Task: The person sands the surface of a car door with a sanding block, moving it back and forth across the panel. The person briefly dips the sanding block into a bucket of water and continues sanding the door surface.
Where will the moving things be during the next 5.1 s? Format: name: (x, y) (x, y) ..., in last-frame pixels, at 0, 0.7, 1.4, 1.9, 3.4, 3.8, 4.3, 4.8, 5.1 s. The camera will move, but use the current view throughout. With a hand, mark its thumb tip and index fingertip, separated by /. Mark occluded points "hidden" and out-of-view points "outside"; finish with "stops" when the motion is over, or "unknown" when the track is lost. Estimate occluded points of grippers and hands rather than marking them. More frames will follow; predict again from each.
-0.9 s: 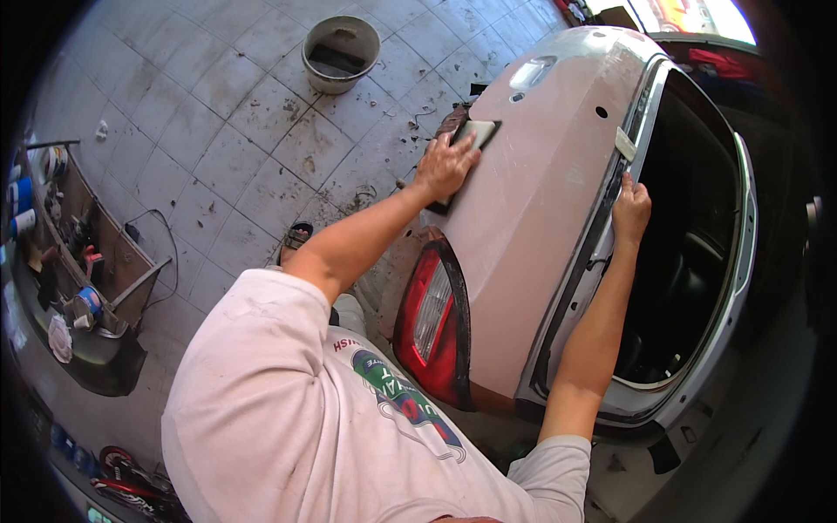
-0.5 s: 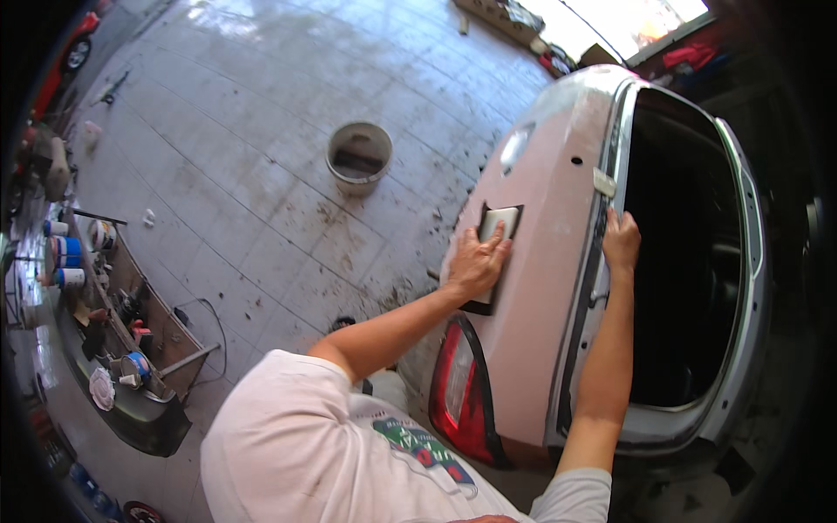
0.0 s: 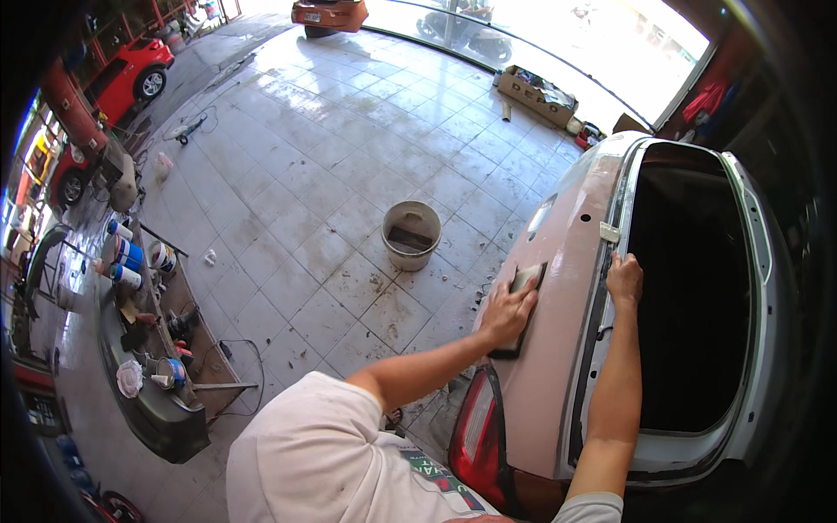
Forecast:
sanding block with black sandpaper: (518, 306) (497, 358) (502, 306) (519, 325) (538, 250) (533, 251) (523, 245) (523, 278) (543, 240)
left hand: (525, 303)/(527, 287) (511, 351)/(511, 329) (522, 295)/(520, 285) (536, 314)/(536, 293) (556, 242)/(553, 225) (549, 249)/(542, 235) (545, 239)/(540, 232) (533, 268)/(534, 256) (556, 230)/(554, 223)
right hand: (614, 251)/(620, 261) (615, 253)/(620, 263) (616, 248)/(622, 258) (626, 259)/(626, 270) (615, 259)/(620, 276) stops

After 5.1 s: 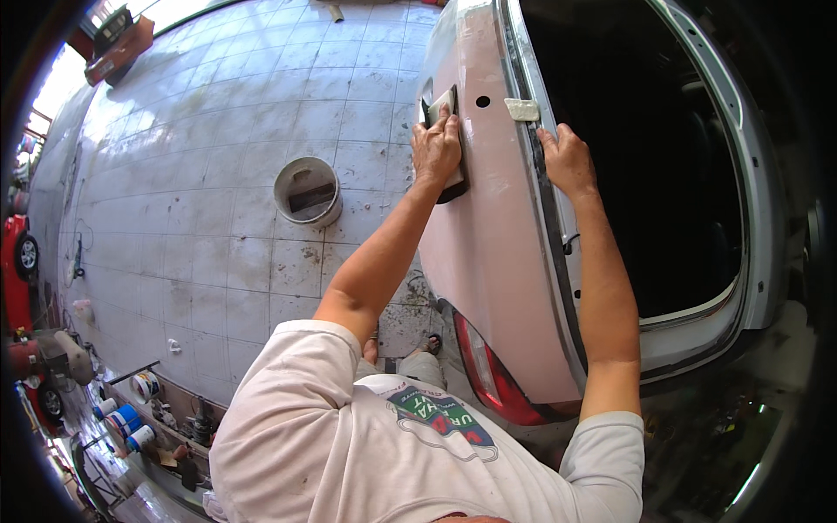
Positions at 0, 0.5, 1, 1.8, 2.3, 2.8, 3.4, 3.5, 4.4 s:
sanding block with black sandpaper: (443, 144) (446, 159) (447, 217) (427, 241) (461, 258) (458, 236) (469, 190) (466, 139) (334, 246)
left hand: (453, 128)/(446, 117) (454, 145)/(445, 132) (451, 200)/(443, 185) (439, 229)/(433, 217) (467, 247)/(455, 223) (462, 220)/(451, 200) (475, 171)/(463, 155) (467, 121)/(456, 112) (342, 235)/(343, 233)
right hand: (541, 129)/(551, 144) (538, 129)/(547, 142) (538, 123)/(546, 128) (532, 104)/(546, 107) (536, 109)/(550, 113) (544, 117)/(556, 127) (563, 142)/(578, 159) (560, 138)/(574, 154) (569, 132)/(581, 146)

